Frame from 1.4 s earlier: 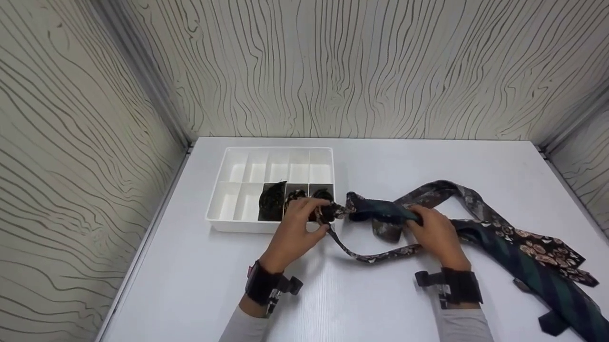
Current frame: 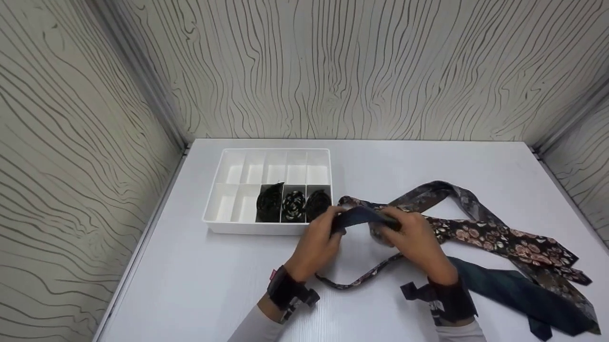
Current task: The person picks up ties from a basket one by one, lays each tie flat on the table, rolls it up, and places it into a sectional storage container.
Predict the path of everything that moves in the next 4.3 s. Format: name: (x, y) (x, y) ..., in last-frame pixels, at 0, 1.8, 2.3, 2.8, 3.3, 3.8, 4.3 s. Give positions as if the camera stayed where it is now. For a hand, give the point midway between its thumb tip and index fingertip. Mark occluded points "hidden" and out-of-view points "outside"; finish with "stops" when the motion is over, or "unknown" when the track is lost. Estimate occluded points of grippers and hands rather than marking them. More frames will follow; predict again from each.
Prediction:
green and navy striped tie: (447, 266) (358, 280) (362, 288) (367, 298) (374, 296) (368, 261) (363, 261)
black tie with pink flowers: (462, 232) (462, 232) (462, 232) (462, 232) (458, 230) (464, 206) (463, 201)
brown and gray patterned tie: (464, 196) (464, 196) (464, 196) (464, 196) (464, 196) (477, 187) (480, 187)
left hand: (350, 228) (221, 256) (215, 264) (229, 281) (234, 279) (229, 268) (221, 253)
right hand: (383, 231) (477, 311) (488, 306) (484, 297) (405, 250) (429, 201) (465, 275)

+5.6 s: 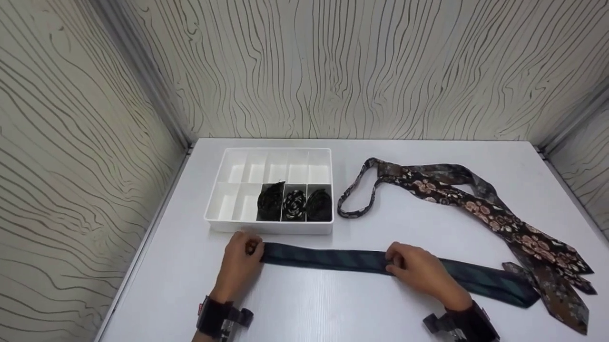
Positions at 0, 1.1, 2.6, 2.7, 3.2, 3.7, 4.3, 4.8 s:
left hand: (267, 252) (288, 260) (294, 268) (296, 271) (300, 273) (307, 274) (304, 276) (314, 280)
right hand: (394, 273) (391, 273) (297, 269) (298, 270) (305, 272) (309, 271) (313, 274) (315, 278)

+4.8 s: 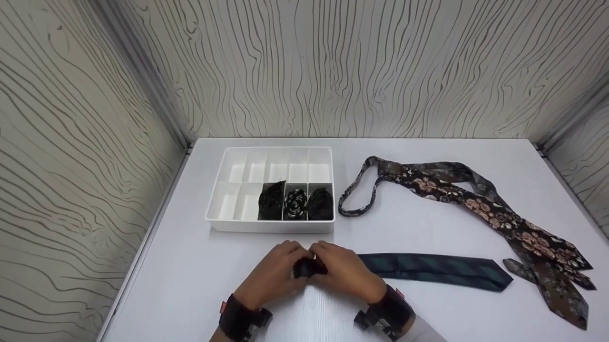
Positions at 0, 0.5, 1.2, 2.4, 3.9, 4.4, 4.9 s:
green and navy striped tie: (381, 265) (382, 267) (388, 268) (389, 269) (343, 281) stops
left hand: (316, 279) (320, 281) (328, 283) (337, 287) (348, 289) (348, 290) (352, 287)
right hand: (317, 277) (320, 279) (329, 281) (339, 285) (346, 287) (350, 286) (354, 286)

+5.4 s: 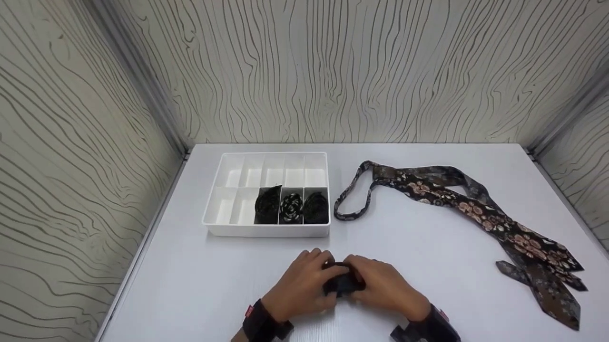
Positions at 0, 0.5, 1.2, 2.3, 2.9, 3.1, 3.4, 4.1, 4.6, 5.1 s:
green and navy striped tie: (344, 280) (344, 279) (345, 277) (328, 259) (311, 225) (301, 204) (280, 178) (270, 161) stops
left hand: (350, 291) (348, 288) (345, 275) (339, 261) (319, 232) (308, 213) (289, 186) (277, 167) stops
right hand: (351, 289) (352, 288) (354, 287) (347, 261) (345, 223) (339, 216) (333, 216) stops

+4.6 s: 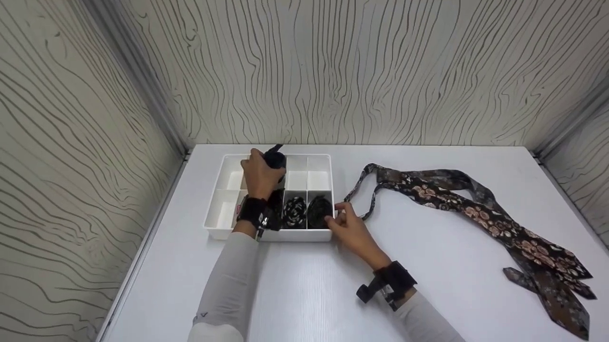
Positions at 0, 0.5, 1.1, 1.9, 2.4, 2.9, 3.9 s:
black tie with pink flowers: (463, 206) (463, 206) (463, 206) (463, 206) (460, 205) (442, 214) (419, 220)
left hand: (281, 172) (281, 172) (283, 178) (280, 181) (334, 241) (336, 273) (313, 259)
right hand: (336, 222) (337, 221) (337, 221) (356, 228) (347, 247) (362, 241) (432, 227)

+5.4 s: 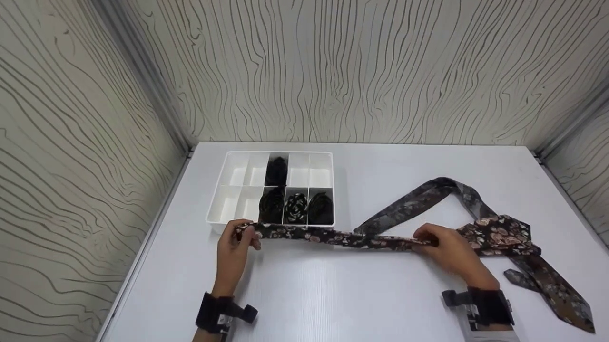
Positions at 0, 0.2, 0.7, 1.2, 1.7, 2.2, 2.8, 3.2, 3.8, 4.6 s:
black tie with pink flowers: (385, 243) (376, 247) (352, 247) (343, 251) (346, 265) (345, 265) (351, 265) (357, 265) (358, 266) (367, 267)
left hand: (261, 233) (246, 233) (230, 236) (222, 236) (210, 245) (209, 252) (212, 257) (227, 255) (236, 255) (257, 257)
right hand: (422, 250) (437, 256) (459, 265) (459, 273) (472, 267) (464, 284) (463, 266) (426, 278) (411, 277) (355, 281)

